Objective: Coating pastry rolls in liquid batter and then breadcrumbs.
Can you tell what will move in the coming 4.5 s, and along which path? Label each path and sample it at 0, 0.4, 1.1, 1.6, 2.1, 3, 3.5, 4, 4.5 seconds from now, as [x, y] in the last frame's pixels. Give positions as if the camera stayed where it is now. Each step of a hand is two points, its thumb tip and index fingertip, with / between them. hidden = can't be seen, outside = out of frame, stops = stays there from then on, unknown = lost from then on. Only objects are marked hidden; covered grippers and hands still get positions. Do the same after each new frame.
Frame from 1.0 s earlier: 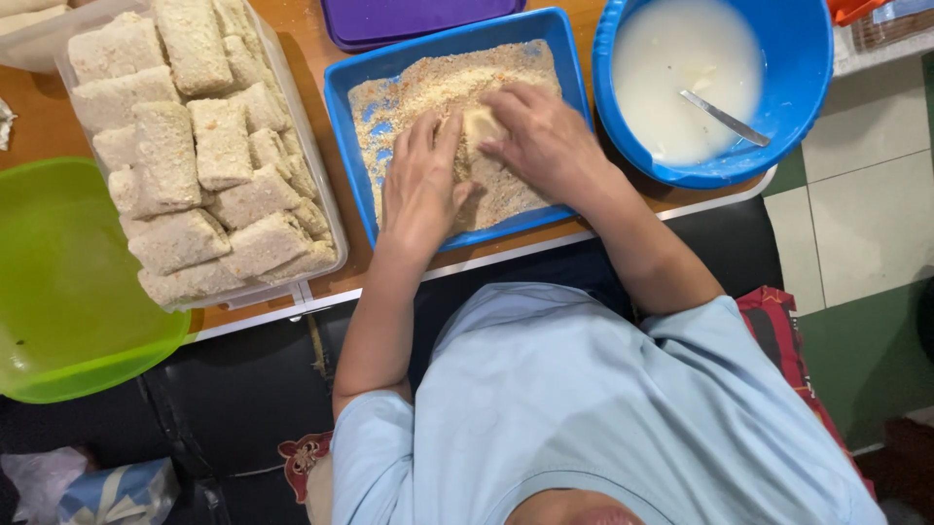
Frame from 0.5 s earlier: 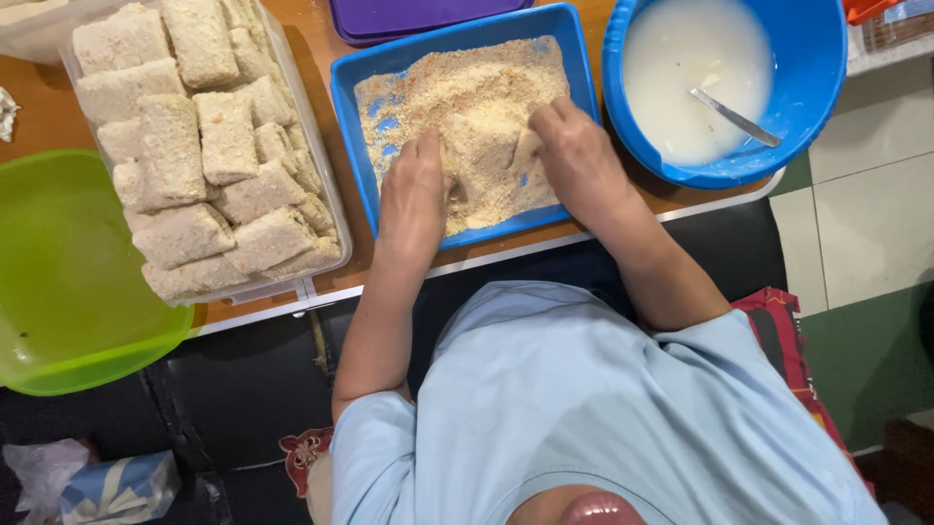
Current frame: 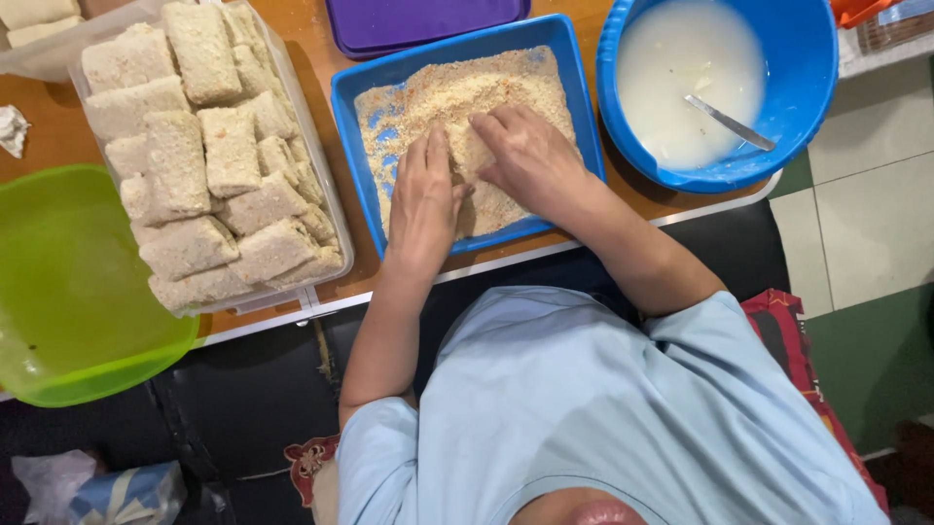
pale breadcrumb-coated pastry roll: [473, 143] [473, 152] [477, 150] [477, 159] [484, 144] [442, 149] [447, 150] [465, 156] [478, 146]
left hand: [464, 191]/[434, 122] [465, 204]/[423, 131] [472, 187]/[451, 142] [468, 193]/[441, 127] [483, 179]/[439, 112] [437, 150]/[417, 130] [452, 167]/[434, 134] [454, 177]/[457, 135] [449, 178]/[433, 118]
right hand: [484, 176]/[477, 121] [511, 166]/[510, 123] [495, 161]/[498, 122] [482, 181]/[477, 136] [484, 164]/[474, 125] [501, 169]/[494, 162] [458, 131]/[446, 126] [483, 175]/[467, 133] [483, 165]/[483, 133]

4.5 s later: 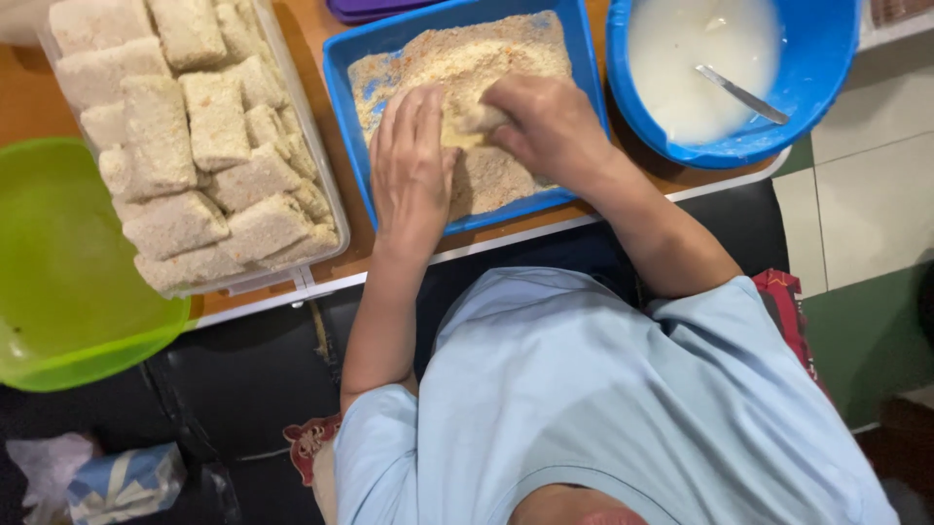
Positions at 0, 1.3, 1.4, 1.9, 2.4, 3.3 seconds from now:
pale breadcrumb-coated pastry roll: [483, 117] [456, 117] [455, 117] [457, 120] [462, 130] [460, 120]
left hand: [450, 150]/[435, 84] [438, 126]/[414, 89] [438, 131]/[413, 89] [443, 138]/[418, 95] [448, 150]/[433, 100] [452, 130]/[439, 97]
right hand: [488, 137]/[488, 102] [483, 186]/[467, 178] [494, 184]/[479, 173] [487, 101]/[466, 91] [477, 151]/[457, 102] [513, 173]/[528, 124]

